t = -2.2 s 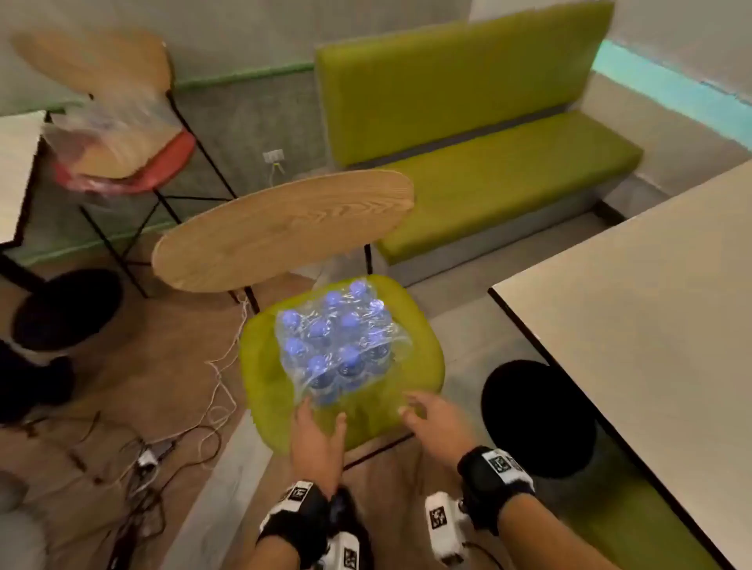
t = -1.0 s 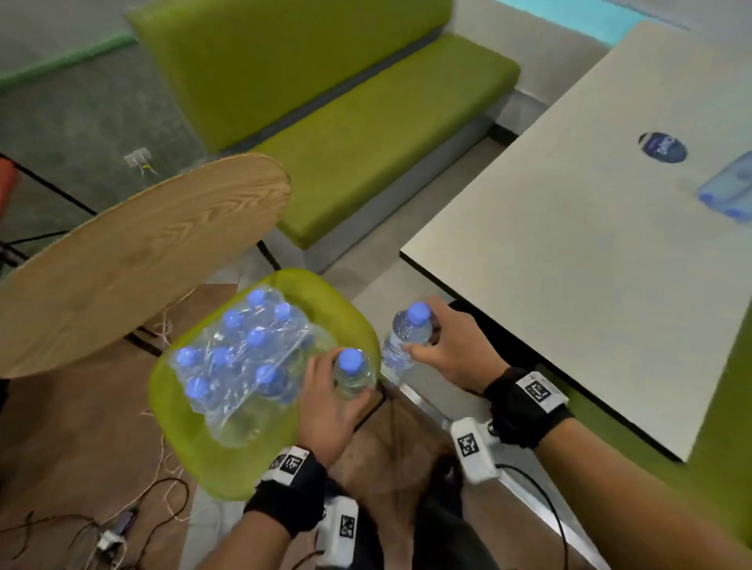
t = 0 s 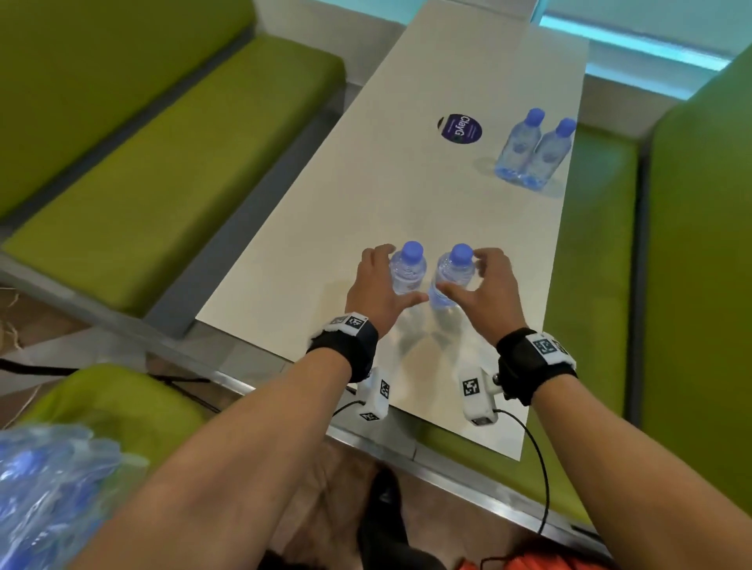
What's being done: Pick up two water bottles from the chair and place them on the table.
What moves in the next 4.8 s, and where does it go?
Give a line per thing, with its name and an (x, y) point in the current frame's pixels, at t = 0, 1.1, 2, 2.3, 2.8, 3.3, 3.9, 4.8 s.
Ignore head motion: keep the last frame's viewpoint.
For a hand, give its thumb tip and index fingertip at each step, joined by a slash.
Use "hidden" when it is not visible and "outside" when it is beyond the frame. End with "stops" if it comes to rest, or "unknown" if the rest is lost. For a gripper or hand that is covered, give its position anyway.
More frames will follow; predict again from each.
clear water bottle with blue cap: hidden (42, 556) (25, 560) (20, 569) (34, 554) (20, 564) (18, 564) outside
clear water bottle with blue cap: (28, 468) (28, 468) (33, 466) (22, 476) (34, 481) (20, 486) (25, 478) (35, 488)
left hand: (427, 297)/(394, 254) (55, 554)/(22, 556) (51, 560)/(5, 538) (38, 563)/outside (48, 560)/outside (38, 567)/outside (35, 568)/outside outside
right hand: (443, 284)/(472, 260) (57, 512)/(60, 468) (57, 498)/(57, 454) (42, 506)/(34, 466) (44, 502)/(48, 467) (24, 516)/(16, 478) (38, 499)/(34, 466) (50, 510)/(32, 484)

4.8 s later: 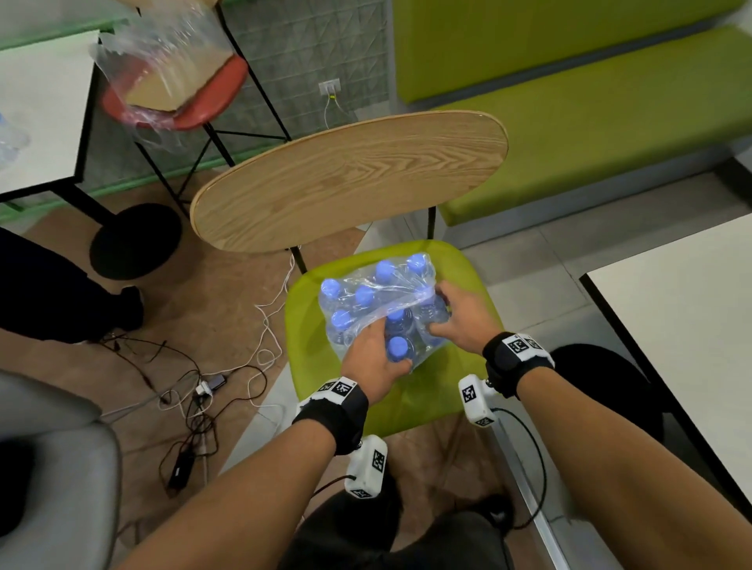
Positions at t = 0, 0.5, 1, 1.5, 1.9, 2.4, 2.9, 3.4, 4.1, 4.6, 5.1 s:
clear water bottle with blue cap: (398, 350) (395, 346) (404, 347) outside outside outside stops
clear water bottle with blue cap: (430, 307) (438, 330) (540, 361) outside outside outside stops
clear water bottle with blue cap: (364, 302) (364, 302) (364, 302) (364, 302) (364, 302) (364, 302) (364, 302) (364, 302) (389, 315) (615, 408) outside
clear water bottle with blue cap: (397, 320) (397, 320) (397, 320) (397, 320) (397, 320) (397, 320) (397, 320) (405, 308) (445, 331) (647, 425) outside
left hand: (412, 362)/(399, 323) (408, 358)/(398, 323) (423, 361)/(407, 333) outside outside outside (457, 401)/(434, 374) (397, 341)/(362, 302) (405, 318)/(382, 312) (572, 405)/(556, 366) outside
right hand: (429, 328)/(432, 303) (430, 342)/(435, 314) (539, 373)/(561, 340) outside outside outside (502, 399)/(497, 391) (392, 334)/(405, 318) (438, 349)/(448, 317) (623, 431)/(647, 405) outside

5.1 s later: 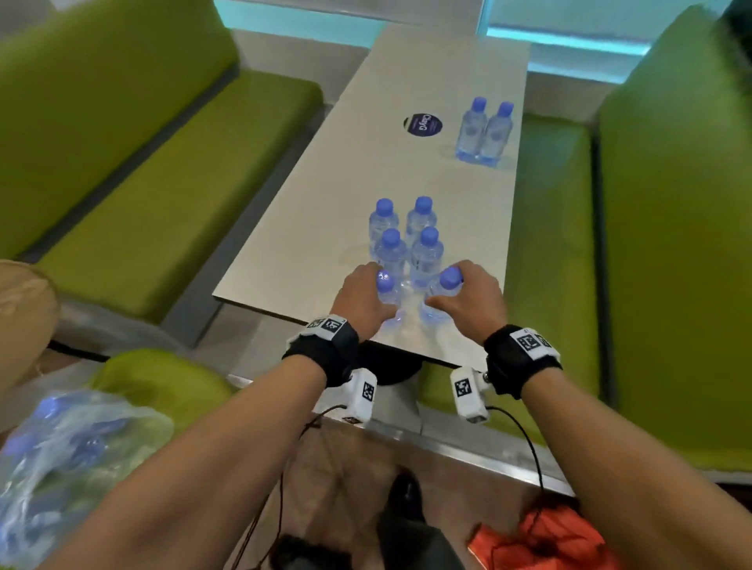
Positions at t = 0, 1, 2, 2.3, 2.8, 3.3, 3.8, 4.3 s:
clear water bottle with blue cap: (388, 295) (404, 279) stops
clear water bottle with blue cap: (442, 294) (451, 273) stops
clear water bottle with blue cap: (6, 539) (6, 539) (6, 539) (34, 506) (30, 515) (70, 488) (324, 325) (428, 302)
clear water bottle with blue cap: (29, 449) (29, 449) (29, 449) (30, 447) (47, 469) (106, 436) (374, 321) (466, 304)
left hand: (399, 310)/(387, 291) (303, 337)/(293, 331) (74, 497)/(28, 544) (61, 505)/(7, 529) (51, 500)/(34, 500) (109, 479)/(63, 478) (343, 343)/(327, 309) (442, 317)/(421, 291)
right hand: (427, 300)/(449, 284) (348, 255)/(360, 225) (50, 481)/(84, 472) (25, 472)/(59, 455) (35, 493)/(50, 479) (113, 457)/(103, 427) (370, 333)/(374, 307) (455, 313)/(467, 293)

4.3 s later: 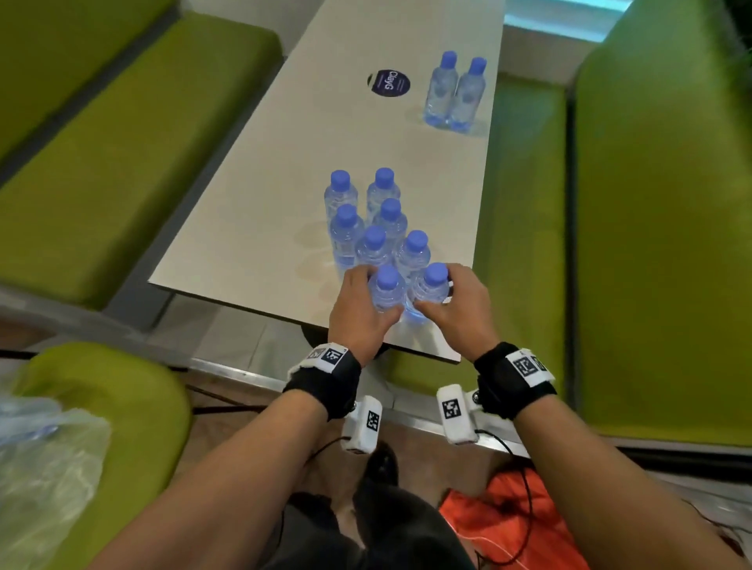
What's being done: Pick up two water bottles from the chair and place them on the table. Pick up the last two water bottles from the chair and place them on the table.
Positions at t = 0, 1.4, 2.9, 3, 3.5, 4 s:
clear water bottle with blue cap: outside outside outside outside (104, 482) (328, 296)
clear water bottle with blue cap: outside outside outside outside (171, 434) (407, 318)
left hand: (403, 305)/(380, 276) outside/(3, 519) outside outside (122, 488)/(91, 471) (349, 313)/(334, 286)
right hand: (417, 301)/(431, 278) (16, 473)/outside outside/(17, 490) outside/(16, 496) (182, 468)/(181, 425) (385, 341)/(418, 322)

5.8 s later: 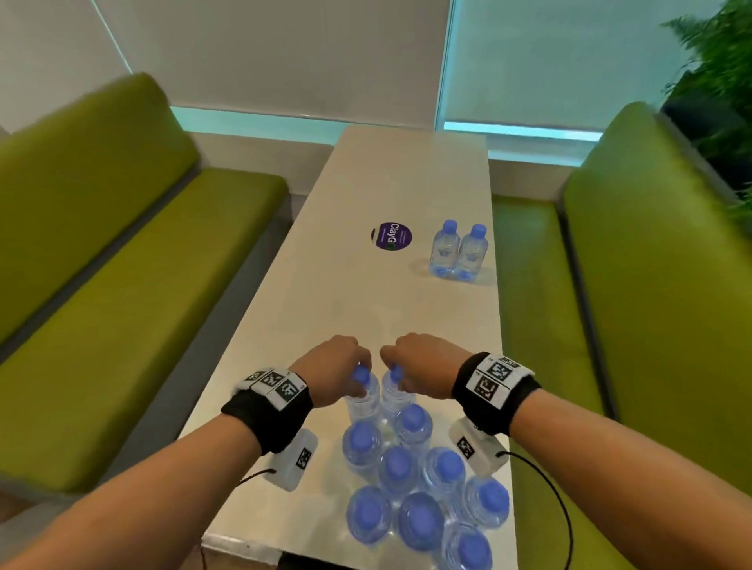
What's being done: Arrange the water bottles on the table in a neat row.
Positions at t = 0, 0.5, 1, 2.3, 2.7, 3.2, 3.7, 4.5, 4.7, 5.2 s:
clear water bottle with blue cap: (363, 395) (376, 264) (391, 251) (395, 250) (395, 250) (392, 235) stops
clear water bottle with blue cap: (396, 391) (415, 262) (418, 253) (420, 253) (420, 253) (418, 239) stops
clear water bottle with blue cap: (363, 445) (363, 445) (363, 445) (363, 445) (363, 445) (363, 445) (363, 445) (371, 398) (398, 333) (443, 275)
clear water bottle with blue cap: (412, 428) (412, 428) (412, 428) (412, 428) (412, 428) (412, 428) (412, 428) (422, 401) (448, 337) (476, 277)
left hand: (364, 391)/(366, 372) (380, 250)/(380, 237) (393, 234)/(399, 226) (401, 226)/(396, 218) (400, 226)/(396, 218) (393, 227)/(386, 211) (392, 396)/(381, 377) (372, 389)/(372, 375) (401, 321)/(402, 309) (447, 255)/(452, 249)
right hand: (402, 377)/(400, 366) (419, 241)/(418, 232) (420, 222)/(414, 225) (421, 221)/(425, 220) (420, 223)/(424, 219) (421, 225)/(423, 198) (407, 382)/(403, 371) (430, 384)/(429, 372) (456, 321)/(458, 310) (481, 253)/(489, 252)

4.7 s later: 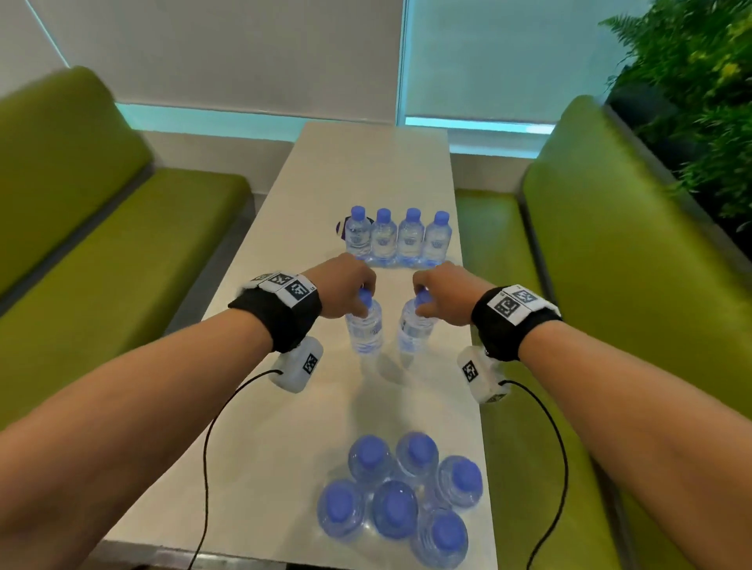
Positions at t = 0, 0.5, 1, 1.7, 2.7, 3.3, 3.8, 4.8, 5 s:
clear water bottle with blue cap: (364, 323) (408, 264) (412, 261) (411, 258) (412, 257) (411, 256) (410, 256) (412, 283) (412, 283)
clear water bottle with blue cap: (415, 323) (441, 263) (438, 262) (438, 259) (438, 259) (438, 258) (437, 257) (442, 285) (442, 285)
left hand: (365, 308)/(366, 297) (410, 243)/(415, 236) (425, 242)/(413, 228) (414, 238)/(410, 235) (417, 238)/(413, 233) (415, 240)/(410, 235) (413, 242)/(407, 234) (366, 460)/(374, 422) (371, 483)/(381, 450)
right hand: (421, 305)/(423, 295) (443, 239)/(452, 238) (443, 241)/(445, 232) (447, 235)/(447, 233) (445, 237)/(446, 234) (445, 239)/(445, 235) (444, 242)/(446, 233) (406, 456)/(393, 424) (417, 470)/(408, 437)

